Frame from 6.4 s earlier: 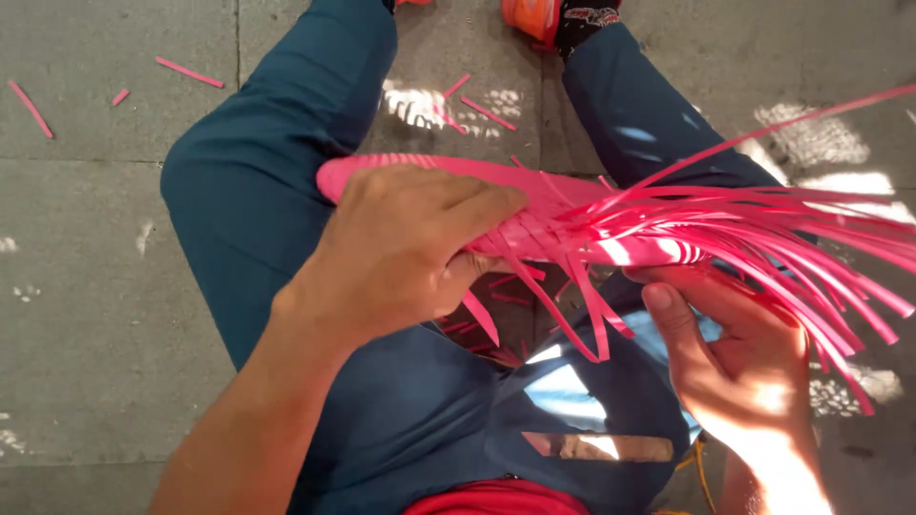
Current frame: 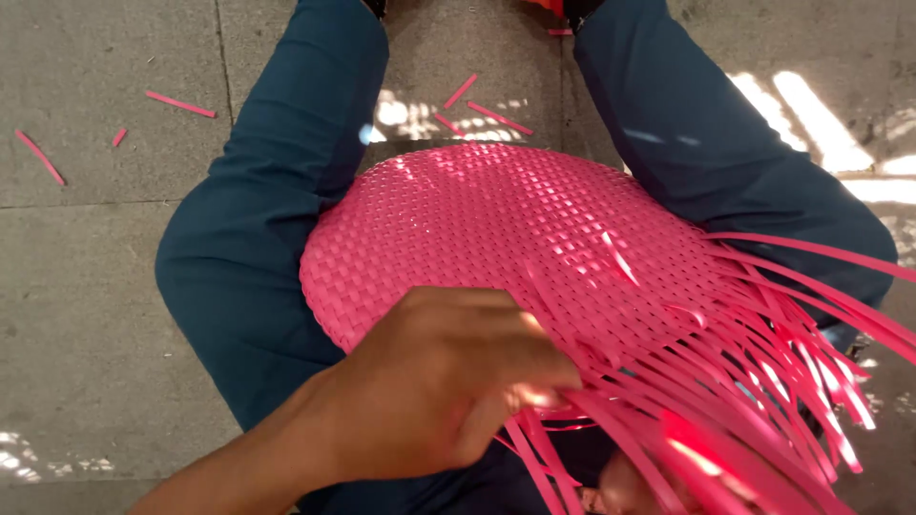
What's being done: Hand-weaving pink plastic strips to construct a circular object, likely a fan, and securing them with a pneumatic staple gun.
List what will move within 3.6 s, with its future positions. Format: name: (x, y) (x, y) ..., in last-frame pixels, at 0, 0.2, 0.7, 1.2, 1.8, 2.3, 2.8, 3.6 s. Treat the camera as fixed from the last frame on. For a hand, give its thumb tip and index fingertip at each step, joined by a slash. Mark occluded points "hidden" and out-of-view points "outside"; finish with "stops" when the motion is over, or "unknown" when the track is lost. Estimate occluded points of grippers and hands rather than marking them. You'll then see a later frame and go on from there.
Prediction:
pink woven round piece: (515, 265) (512, 269) (560, 300) (559, 312) (538, 314) (492, 321) (477, 327) (441, 276)
left hand: (513, 393)/(558, 381) (516, 366)/(526, 364) (482, 385)/(488, 368) (403, 346)/(413, 327) (469, 422)/(508, 345) (444, 429)/(502, 349) (488, 362)/(493, 272) (395, 345)/(403, 303)
right hand: outside/(798, 471) (769, 498)/(723, 439) outside (678, 389)/(676, 386) (735, 347)/(728, 346) (768, 340)/(754, 328) outside (583, 481)/(570, 373)

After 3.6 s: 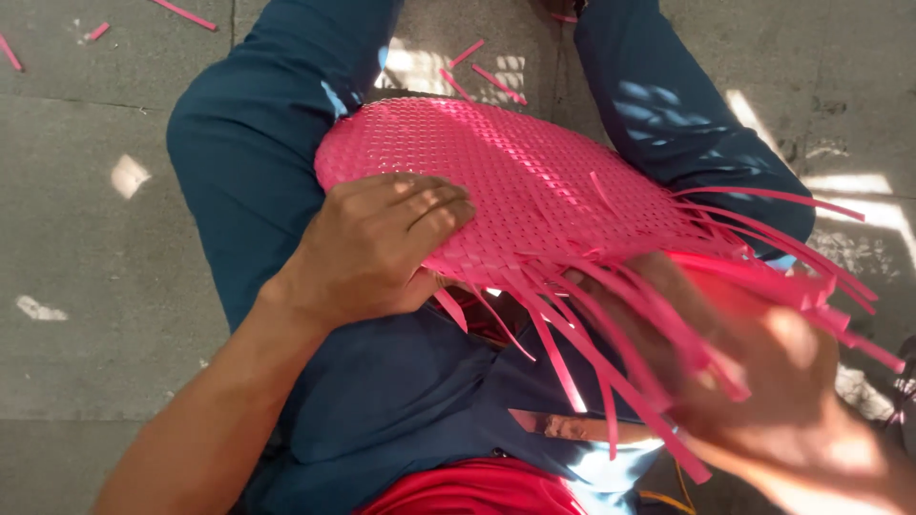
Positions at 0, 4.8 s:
pink woven round piece: (501, 193) (534, 240)
left hand: (437, 260)/(462, 213) (568, 426)/(580, 390)
right hand: (598, 379)/(600, 283) (574, 443)/(602, 389)

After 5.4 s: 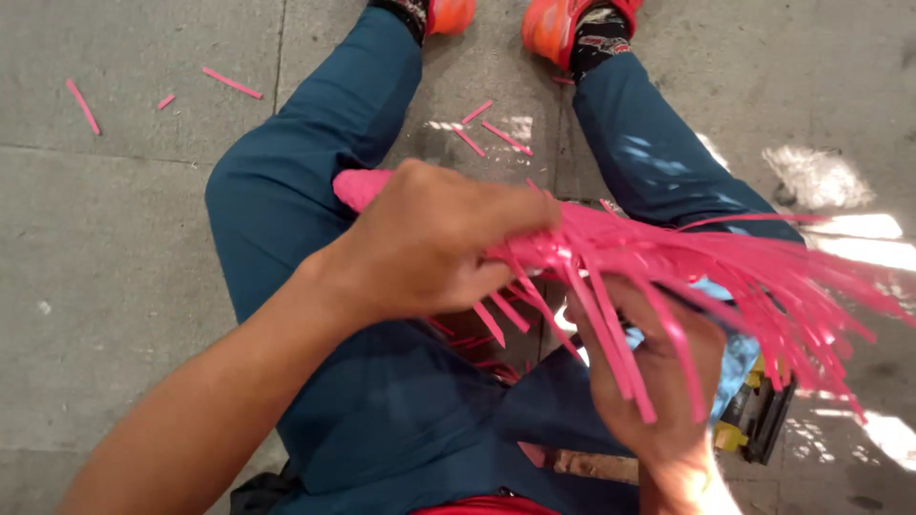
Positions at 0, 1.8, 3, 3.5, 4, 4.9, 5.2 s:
pink woven round piece: (551, 240) (566, 205) (616, 238) (575, 238) (566, 248) (612, 250) (613, 251)
left hand: (507, 263)/(545, 224) (563, 281)/(569, 237) (668, 311)/(639, 236) (544, 288)/(539, 262) (554, 292)/(570, 237) (691, 223)/(642, 228) (703, 295)/(683, 242)

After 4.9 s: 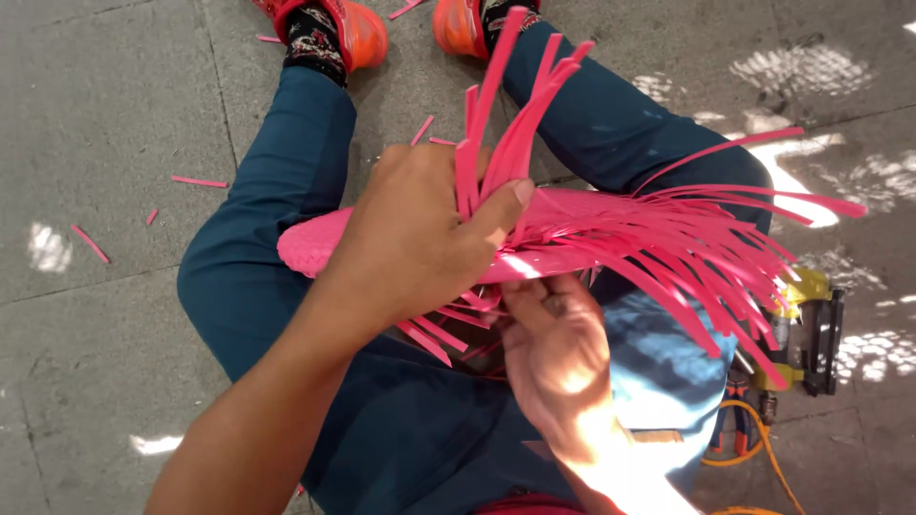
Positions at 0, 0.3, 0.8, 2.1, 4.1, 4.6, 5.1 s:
pink woven round piece: (494, 236) (482, 240) (459, 248) (435, 244) (407, 225) (388, 220) (415, 235)
left hand: (524, 194)/(496, 210) (516, 269)/(478, 224) (412, 322)/(437, 274) (450, 349)/(426, 340) (428, 288)/(423, 270) (435, 277)/(400, 240) (445, 350)/(421, 344)
right hand: (517, 279)/(516, 252) (532, 275)/(524, 249) (561, 295)/(545, 264) (560, 306)/(554, 327) (526, 296)/(542, 313) unknown

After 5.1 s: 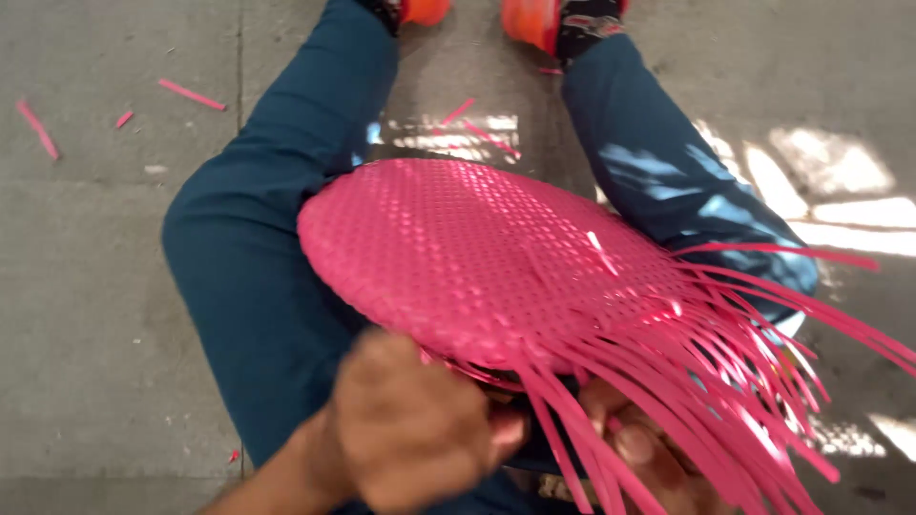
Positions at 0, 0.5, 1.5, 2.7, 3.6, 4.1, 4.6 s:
pink woven round piece: (494, 265) (519, 266) (559, 251) (458, 255) (453, 254) (466, 259) (485, 282)
yellow pneumatic staple gun: hidden (790, 395) (790, 395) outside (752, 332) (740, 334) outside
left hand: (503, 414)/(479, 402) (562, 366)/(592, 337) (564, 352)/(566, 339) (522, 345)/(557, 340) (526, 362)/(542, 333) (534, 362)/(524, 351) outside/(499, 513)

